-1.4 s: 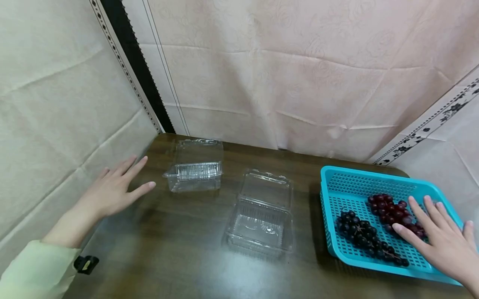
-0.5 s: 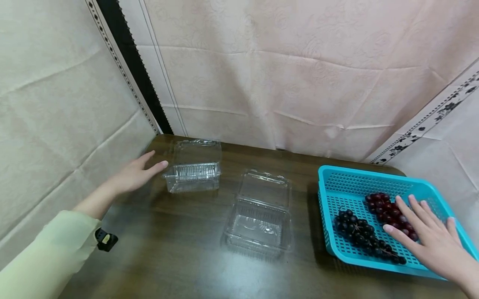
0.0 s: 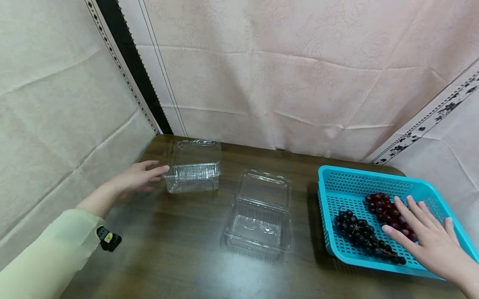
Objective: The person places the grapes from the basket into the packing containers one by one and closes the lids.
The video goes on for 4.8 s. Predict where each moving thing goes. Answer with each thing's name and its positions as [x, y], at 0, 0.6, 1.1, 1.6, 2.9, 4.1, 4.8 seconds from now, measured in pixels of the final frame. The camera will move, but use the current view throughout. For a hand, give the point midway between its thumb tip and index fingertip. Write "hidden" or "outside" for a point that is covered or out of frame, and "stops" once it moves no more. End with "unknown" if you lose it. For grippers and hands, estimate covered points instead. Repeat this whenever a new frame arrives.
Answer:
clear plastic clamshell container: [194, 169] [194, 173] [195, 177] [195, 180] stops
left hand: [161, 164] [164, 178] [165, 184] [164, 188] [166, 190] stops
right hand: [389, 211] [385, 210] [375, 210] [369, 209] [360, 213] [352, 219] [349, 220]

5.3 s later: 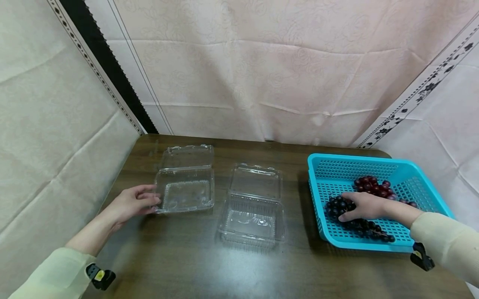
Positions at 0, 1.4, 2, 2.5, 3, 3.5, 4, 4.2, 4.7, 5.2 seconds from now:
bunch of black grapes: [353, 218] [351, 199] [352, 175] [323, 161] [292, 150] [259, 144] [228, 149] [217, 152] [197, 163] [192, 174]
right hand: [339, 206] [350, 183] [356, 158] [322, 144] [288, 135] [253, 134] [220, 140] [210, 144] [192, 157] [190, 169]

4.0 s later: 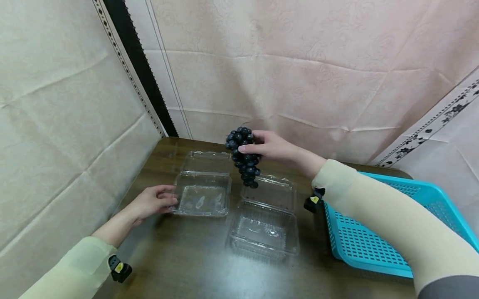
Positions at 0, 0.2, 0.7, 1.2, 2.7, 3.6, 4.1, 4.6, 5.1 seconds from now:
bunch of black grapes: [245, 155] [234, 157] [214, 167] [208, 177] [203, 196] stops
right hand: [238, 147] [229, 150] [210, 160] [207, 172] [191, 187] [194, 191] [200, 187] [207, 187] [218, 164]

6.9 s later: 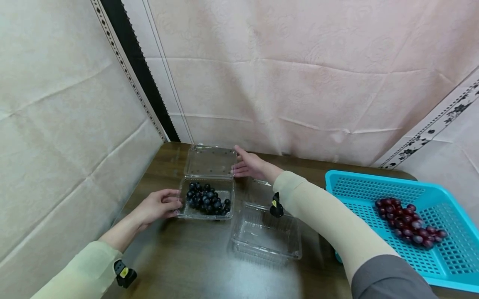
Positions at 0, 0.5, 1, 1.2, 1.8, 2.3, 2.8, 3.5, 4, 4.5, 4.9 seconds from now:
clear plastic clamshell container: [209, 187] [209, 185] [208, 186] [208, 187] [207, 189] [206, 192] [204, 195] stops
left hand: [179, 198] [179, 198] [179, 198] [179, 197] [180, 197] [179, 197] [178, 196] [168, 190] [168, 195] [172, 202] [173, 202]
right hand: [234, 153] [235, 150] [234, 150] [234, 150] [228, 156] [224, 166] [218, 177] [216, 189] [216, 195] stops

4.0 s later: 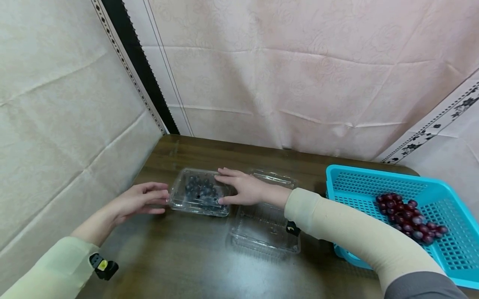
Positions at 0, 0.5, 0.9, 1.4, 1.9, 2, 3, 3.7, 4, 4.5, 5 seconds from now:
clear plastic clamshell container: [201, 192] [203, 192] [203, 192] [203, 192] [201, 191] [201, 190] [200, 185] stops
left hand: [166, 189] [170, 196] [172, 196] [173, 198] [173, 196] [172, 196] [170, 190] stops
right hand: [215, 189] [215, 190] [215, 190] [215, 190] [223, 179] [225, 179] [228, 191] [222, 204] stops

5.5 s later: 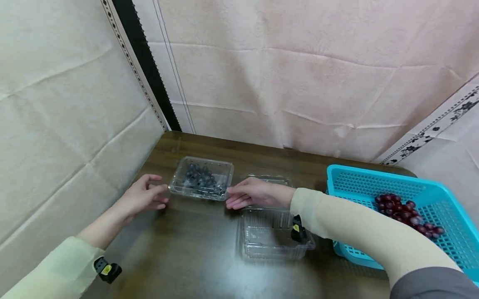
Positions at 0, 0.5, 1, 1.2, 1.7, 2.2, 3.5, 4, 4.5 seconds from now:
clear plastic clamshell container: [272, 218] [272, 218] [272, 218] [272, 218] [272, 218] [273, 220] [273, 229] [273, 230] [269, 220]
left hand: [162, 182] [174, 181] [208, 197] [217, 203] [231, 210] [239, 221] [241, 252] [242, 249] [238, 236]
right hand: [225, 195] [244, 187] [269, 176] [278, 175] [305, 174] [331, 175] [363, 193] [364, 195] [367, 197]

